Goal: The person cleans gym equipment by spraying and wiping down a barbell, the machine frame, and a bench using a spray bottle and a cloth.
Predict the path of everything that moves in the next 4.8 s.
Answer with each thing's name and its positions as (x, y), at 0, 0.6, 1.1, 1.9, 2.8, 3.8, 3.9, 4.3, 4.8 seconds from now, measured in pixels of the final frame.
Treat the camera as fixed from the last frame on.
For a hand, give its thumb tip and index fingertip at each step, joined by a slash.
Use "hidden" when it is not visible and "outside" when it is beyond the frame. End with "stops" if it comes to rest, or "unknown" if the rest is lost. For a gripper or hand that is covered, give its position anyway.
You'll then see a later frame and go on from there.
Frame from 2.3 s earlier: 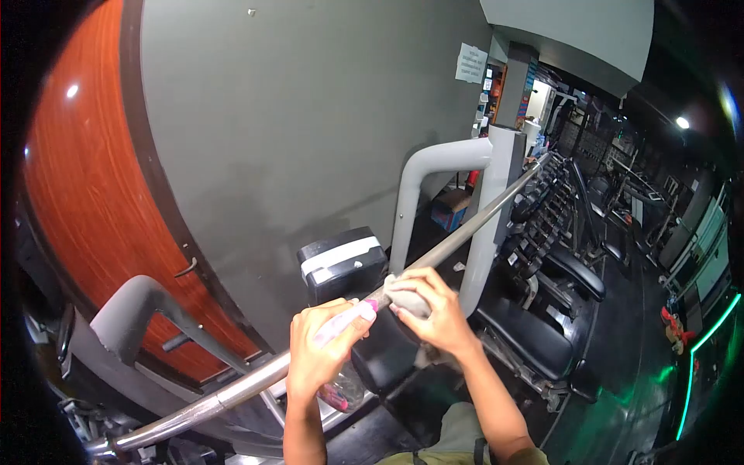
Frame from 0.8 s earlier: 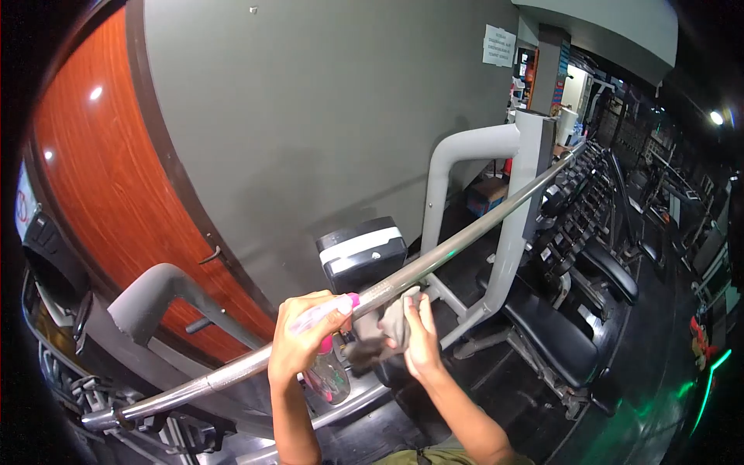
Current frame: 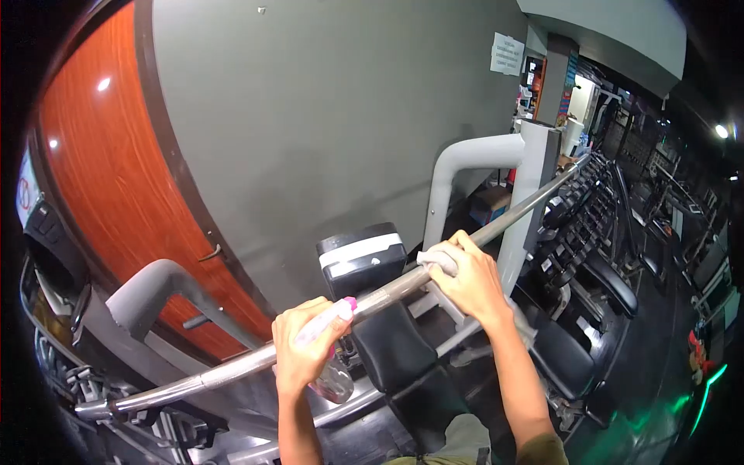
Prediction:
clear spray bottle with pink nozzle: (328, 357) (327, 361) (356, 343) (402, 317) (432, 317) (442, 323) (449, 321) (452, 299) (443, 287)
grey cleaning cloth: (438, 263) (465, 247) (463, 321) (482, 241) (461, 253) (495, 236) (502, 221) (510, 233) (463, 239)
left hand: (349, 315)/(340, 329) (355, 320)/(339, 330) (375, 305)/(357, 315) (415, 272)/(404, 295) (431, 281)/(419, 294) (450, 276)/(437, 285) (463, 265)/(448, 281) (475, 242)/(457, 266) (464, 243)/(452, 264)
right hand: (431, 265)/(428, 257) (457, 252)/(455, 242) (457, 263)/(452, 248) (482, 249)/(464, 239) (467, 262)/(455, 251) (483, 227)/(469, 228) (495, 223)/(483, 218) (496, 227)/(488, 217) (458, 244)/(446, 240)

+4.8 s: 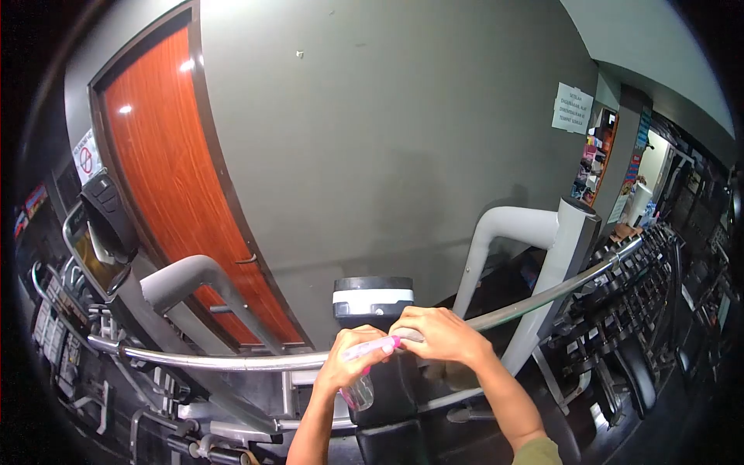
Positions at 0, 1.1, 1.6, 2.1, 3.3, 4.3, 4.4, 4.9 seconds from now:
clear spray bottle with pink nozzle: (360, 375) (356, 381) (362, 379) (371, 380) (364, 377) (382, 377) (387, 372) (397, 378)
grey cleaning cloth: (410, 337) (447, 367) (495, 337) (462, 344) (440, 379) (503, 324) (487, 328) (515, 306)
left hand: (391, 347)/(387, 357) (387, 354)/(384, 360) (389, 354)/(385, 359) (394, 357)/(389, 359) (397, 367)/(393, 358) (413, 368)/(406, 358) (416, 365)/(407, 355) (416, 355)/(407, 356)
right hand: (401, 341)/(396, 333) (425, 353)/(442, 345) (491, 333)/(501, 325) (467, 342)/(467, 327) (447, 341)/(449, 325) (496, 324)/(499, 312) (476, 322)/(475, 314) (510, 311)/(504, 304)

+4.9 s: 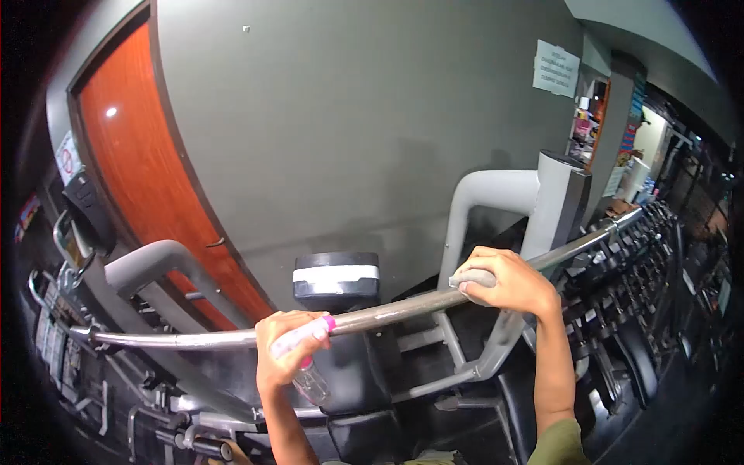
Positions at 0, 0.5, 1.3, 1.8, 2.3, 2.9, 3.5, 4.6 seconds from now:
clear spray bottle with pink nozzle: (305, 366) (355, 376) (415, 348) (410, 345) (405, 353) (403, 356) (410, 355) (440, 337)
grey cleaning cloth: (473, 280) (451, 283) (482, 331) (509, 273) (476, 321) (457, 325) (501, 324) (505, 300)
left hand: (324, 339)/(325, 339) (375, 335)/(366, 335) (443, 310)/(429, 320) (440, 314)/(430, 316) (437, 319)/(424, 324) (436, 321)/(423, 327) (438, 325)/(426, 328) (477, 304)/(456, 309)
right hand: (465, 286)/(459, 277) (449, 285)/(447, 278) (455, 296)/(449, 287) (502, 274)/(504, 261) (497, 295)/(506, 284) (496, 298)/(497, 295) (523, 295)/(530, 279) (480, 275)/(468, 272)

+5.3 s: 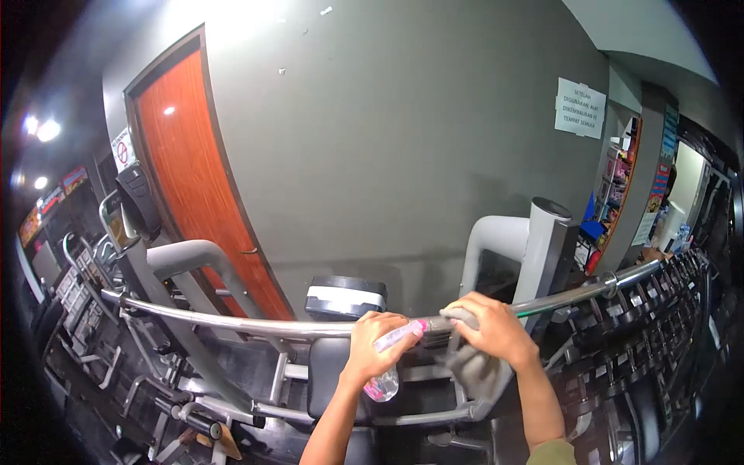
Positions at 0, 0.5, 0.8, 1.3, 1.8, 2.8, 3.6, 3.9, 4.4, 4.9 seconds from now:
clear spray bottle with pink nozzle: (385, 366) (400, 382) (401, 377) (447, 360) (468, 355) (477, 344) (480, 345) (488, 344) (504, 342) (538, 333)
grey cleaning cloth: (471, 352) (454, 323) (498, 325) (530, 356) (527, 304) (546, 323) (582, 300) (564, 318) (564, 322) (593, 282)
left hand: (420, 335)/(409, 339) (426, 348)/(423, 347) (420, 343)/(421, 337) (472, 316)/(462, 325) (489, 322)/(482, 319) (499, 318)/(486, 320) (495, 318)/(485, 321) (500, 314)/(490, 319) (518, 312)/(506, 318) (558, 306)/(541, 316)
right hand: (456, 322)/(450, 310) (457, 328)/(452, 319) (502, 330)/(492, 317) (489, 330)/(480, 330) (524, 309)/(512, 301) (546, 312)/(539, 297) (577, 291)/(573, 275) (550, 303)/(542, 295) (550, 311)/(545, 299) (592, 291)/(582, 279)

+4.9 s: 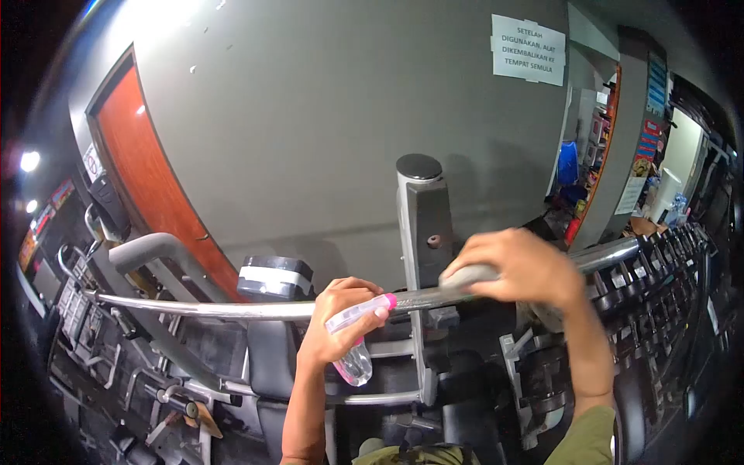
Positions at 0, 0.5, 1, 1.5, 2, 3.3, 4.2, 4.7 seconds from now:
clear spray bottle with pink nozzle: (353, 346) (368, 340) (369, 336) (375, 335) (381, 338) (361, 318) (327, 305) (316, 297)
grey cleaning cloth: (477, 279) (494, 322) (519, 311) (483, 307) (490, 311) (503, 278) (414, 319) (401, 309)
left hand: (386, 314)/(378, 321) (400, 311)/(387, 319) (391, 303)/(387, 311) (398, 306)/(391, 312) (400, 311)/(393, 314) (342, 238)/(366, 270) (333, 253)/(362, 277) (330, 261)/(338, 269)
right hand: (474, 294)/(453, 275) (481, 297)/(465, 285) (496, 287)/(484, 274) (475, 308)/(466, 289) (476, 311)/(480, 300) (495, 267)/(481, 237) (410, 266)/(405, 256) (406, 273)/(405, 267)

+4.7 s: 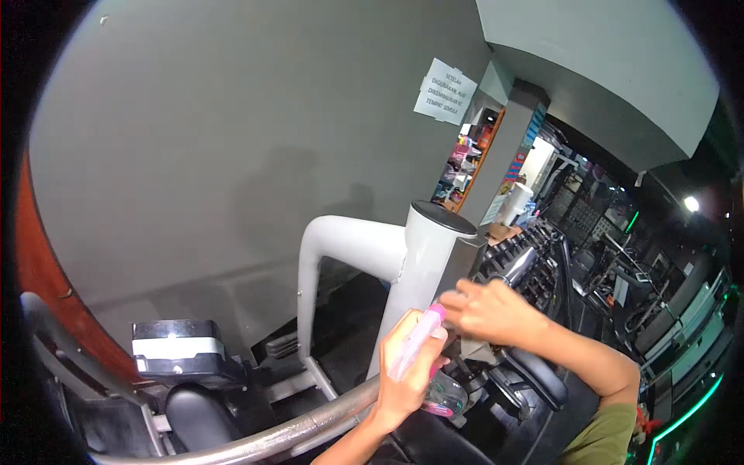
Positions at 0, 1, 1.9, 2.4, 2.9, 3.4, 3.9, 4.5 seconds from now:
clear spray bottle with pink nozzle: (432, 372) (411, 389) (407, 391) (409, 392) (411, 393) (410, 396) (437, 425) (395, 398)
grey cleaning cloth: (471, 345) (457, 304) (439, 319) (442, 320) (462, 317) (482, 314) (492, 371) (422, 409)
left hand: (440, 330)/(443, 335) (434, 348)/(418, 352) (428, 352)/(408, 360) (429, 354)/(410, 357) (434, 356)/(417, 360) (436, 362)/(416, 367) (455, 408)/(447, 403) (402, 387)/(404, 374)
right hand: (460, 316)/(456, 311) (439, 240)/(431, 230) (412, 267)/(413, 262) (421, 277)/(423, 273) (456, 275)/(453, 271) (487, 295)/(476, 271) (495, 352)/(495, 337) (414, 415)/(427, 401)

